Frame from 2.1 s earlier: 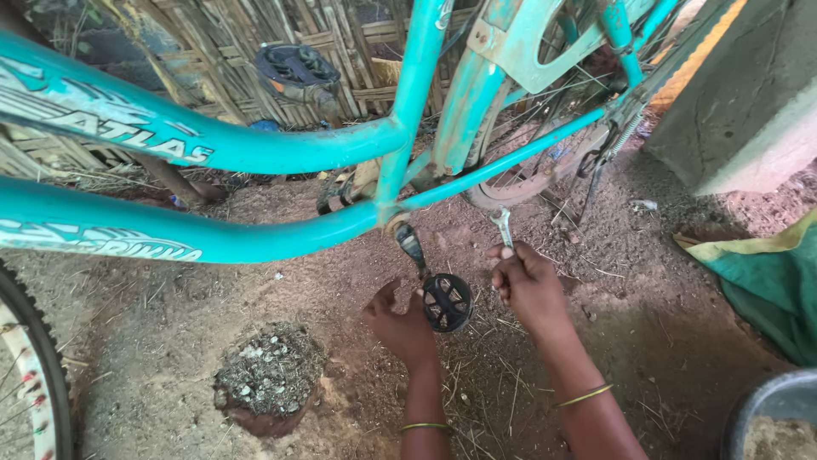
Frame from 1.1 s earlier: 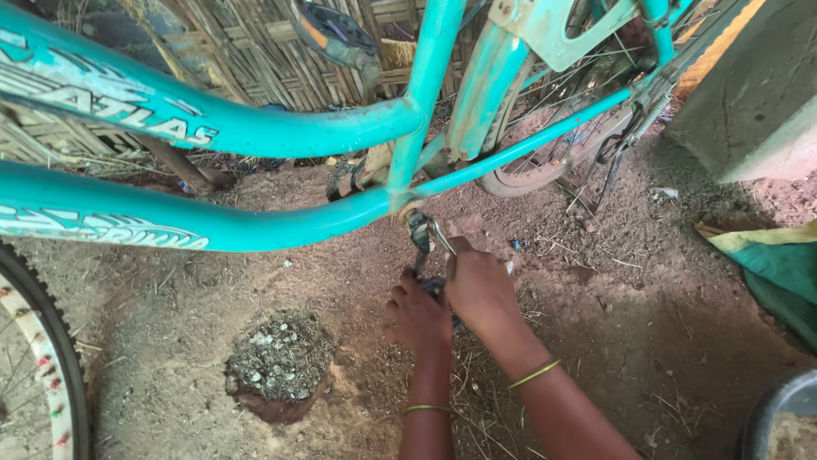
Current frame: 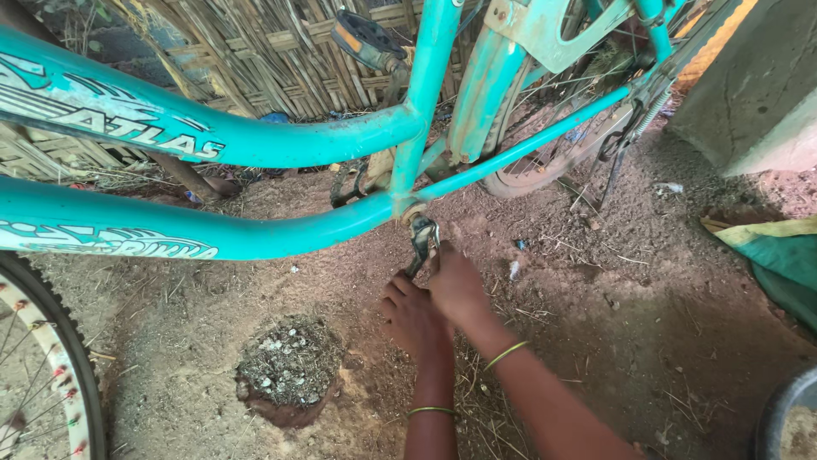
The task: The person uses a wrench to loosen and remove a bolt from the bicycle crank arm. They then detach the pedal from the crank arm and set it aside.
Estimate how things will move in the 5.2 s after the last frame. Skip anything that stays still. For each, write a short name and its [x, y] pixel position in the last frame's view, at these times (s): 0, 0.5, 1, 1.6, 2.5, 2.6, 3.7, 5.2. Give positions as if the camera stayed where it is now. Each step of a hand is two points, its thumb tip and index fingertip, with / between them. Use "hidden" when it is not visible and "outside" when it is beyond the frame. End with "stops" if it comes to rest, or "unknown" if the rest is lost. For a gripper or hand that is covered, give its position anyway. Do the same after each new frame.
silver open-ended wrench: [435, 248] [469, 240] [441, 242] [438, 233] [479, 227] [483, 226] [446, 239] [447, 240]
left hand: [431, 288]/[399, 285] [440, 287]/[399, 274] [448, 281]/[402, 273] [451, 279]/[403, 270] [454, 280]/[406, 273] [457, 278]/[403, 272] [451, 283]/[405, 273] [442, 286]/[405, 273]
right hand: [435, 254]/[438, 257] [463, 252]/[450, 253] [450, 253]/[447, 243] [450, 248]/[448, 239] [476, 245]/[470, 234] [482, 233]/[468, 229] [447, 246]/[455, 255] [438, 244]/[438, 238]

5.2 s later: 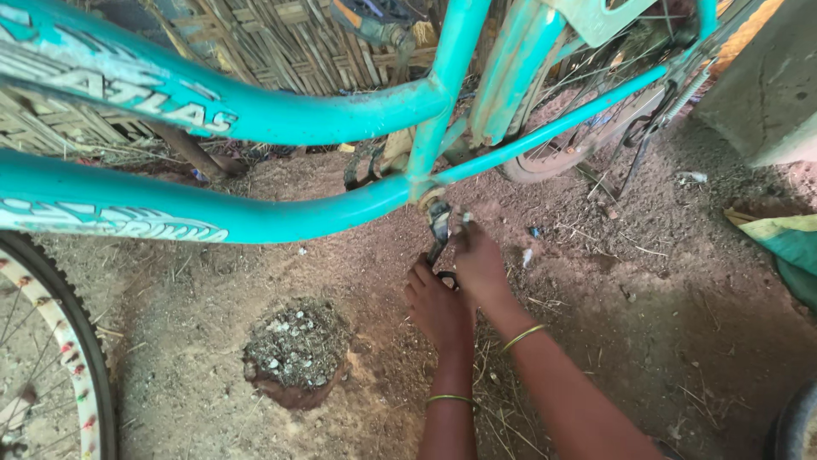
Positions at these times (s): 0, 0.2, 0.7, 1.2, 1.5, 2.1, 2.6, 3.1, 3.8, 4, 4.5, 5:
silver open-ended wrench: [466, 227] [483, 241] [468, 230] [457, 221] [461, 225] [453, 229] [483, 227] [463, 232] [451, 229] [450, 230] [462, 225] [476, 234]
left hand: [459, 275]/[421, 261] [463, 270]/[421, 258] [466, 273]/[419, 260] [466, 274]/[421, 265] [467, 274]/[420, 264] [445, 269]/[421, 256] [463, 271]/[421, 259] [465, 272]/[422, 258] [460, 273]/[417, 257] [460, 272]/[419, 256] [451, 275]/[422, 255] [475, 264]/[420, 259]
right hand: [457, 231]/[456, 226] [482, 250]/[474, 247] [478, 236]/[469, 225] [475, 231]/[467, 222] [473, 234]/[465, 229] [459, 244]/[458, 225] [482, 236]/[463, 233] [469, 241]/[469, 243] [455, 238]/[455, 220] [455, 239]/[455, 226] [461, 233]/[460, 222] [482, 245]/[471, 237]

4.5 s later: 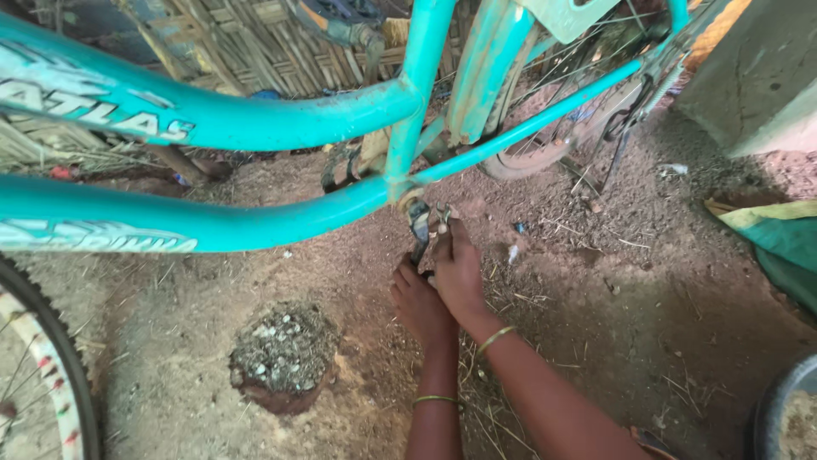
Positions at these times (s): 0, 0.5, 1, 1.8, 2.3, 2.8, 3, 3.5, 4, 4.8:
silver open-ended wrench: [444, 226] [457, 235] [444, 223] [448, 227] [446, 236] [434, 224] [431, 231] [485, 224] [442, 231] [434, 233]
left hand: [436, 277]/[406, 257] [458, 265]/[404, 261] [452, 270]/[406, 260] [425, 275]/[404, 258] [451, 268]/[407, 258] [453, 268]/[404, 262] [436, 272]/[404, 257] [446, 272]/[406, 259] [449, 272]/[406, 258] [433, 270]/[408, 258]
right hand: [443, 235]/[442, 223] [462, 246]/[452, 238] [451, 229]/[445, 222] [446, 238]/[435, 224] [456, 248]/[448, 225] [442, 234]/[434, 214] [434, 245]/[433, 225] [481, 237]/[470, 226] [452, 242]/[441, 225] [437, 244]/[439, 230]

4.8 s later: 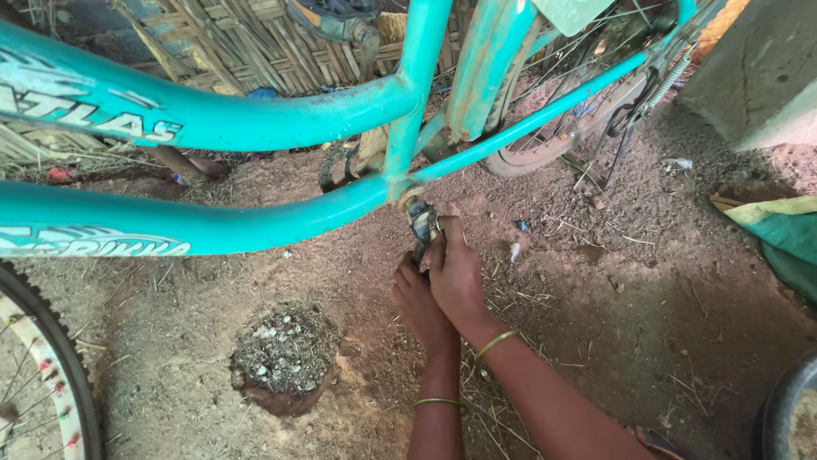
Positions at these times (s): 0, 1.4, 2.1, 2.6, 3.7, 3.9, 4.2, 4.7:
silver open-ended wrench: [435, 230] [442, 221] [437, 232] [452, 231] [434, 234] [436, 233] [466, 238] [446, 232]
left hand: [434, 268]/[408, 255] [451, 268]/[407, 255] [440, 272]/[407, 255] [452, 266]/[407, 256] [436, 269]/[408, 256] [437, 270]/[408, 256] [461, 261]/[408, 256] [455, 263]/[406, 258]
right hand: [438, 241]/[440, 227] [450, 230]/[446, 216] [437, 242]/[439, 242] [456, 247]/[446, 236] [438, 247]/[439, 230] [440, 242]/[438, 233] [470, 255]/[467, 236] [456, 244]/[448, 221]

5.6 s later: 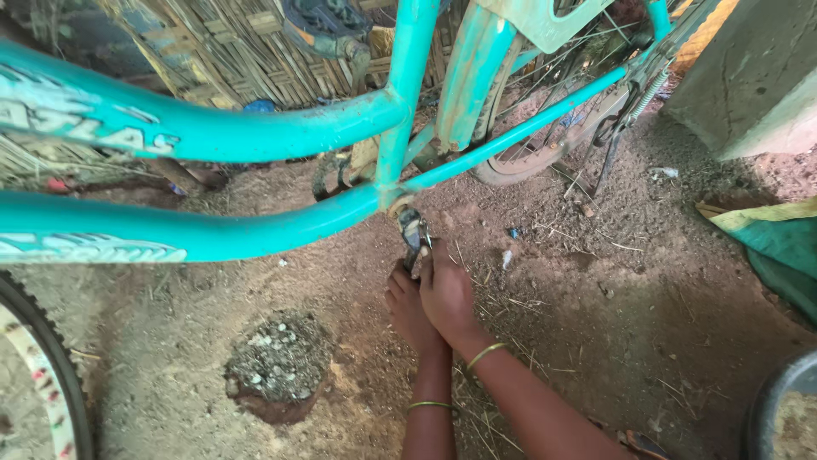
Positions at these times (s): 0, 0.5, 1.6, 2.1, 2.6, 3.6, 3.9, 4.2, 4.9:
silver open-ended wrench: [426, 243] [457, 243] [424, 240] [503, 227] [469, 228] [507, 224] [514, 246] [497, 251] [486, 252]
black bicycle pedal on crank arm: [417, 291] [425, 293] [418, 291] [430, 289] [435, 294] [424, 321] [424, 321] [424, 321] [422, 314]
left hand: [428, 276]/[400, 262] [447, 272]/[400, 264] [432, 277]/[400, 264] [457, 282]/[396, 260] [434, 282]/[435, 263] [361, 251]/[366, 218] [332, 250]/[320, 241] [358, 268]/[358, 208] [453, 359]/[437, 298]
right hand: [427, 256]/[429, 246] [460, 258]/[456, 237] [425, 249]/[420, 248] [499, 240]/[480, 234] [460, 248]/[450, 234] [506, 242]/[502, 214] [516, 258]/[511, 227] [501, 262]/[495, 237] [493, 272]/[481, 252]

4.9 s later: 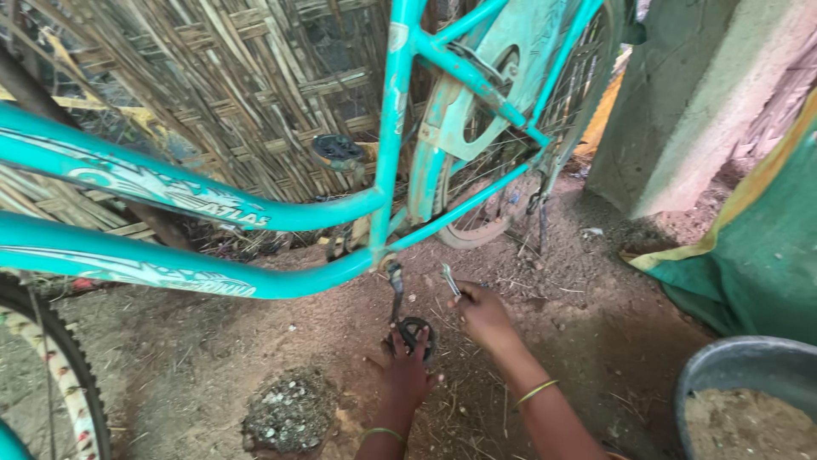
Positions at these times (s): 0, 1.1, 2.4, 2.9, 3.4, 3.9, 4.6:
silver open-ended wrench: [453, 286] [448, 276] [483, 267] [433, 219] [425, 220] [416, 221] [451, 241]
black bicycle pedal on crank arm: [411, 340] [350, 309] [456, 294] [429, 319] [431, 321] [426, 323] [406, 328]
left hand: [438, 375]/[422, 328] [381, 327]/[355, 306] [478, 323]/[469, 279] [459, 351]/[458, 313] [462, 342]/[459, 320] [461, 343]/[457, 343] [456, 249]/[421, 226]
right hand: [459, 299]/[450, 287] [450, 289]/[439, 279] [490, 280]/[483, 260] [446, 225]/[433, 217] [430, 220]/[432, 216] [426, 234]/[416, 217] [465, 228]/[456, 209]

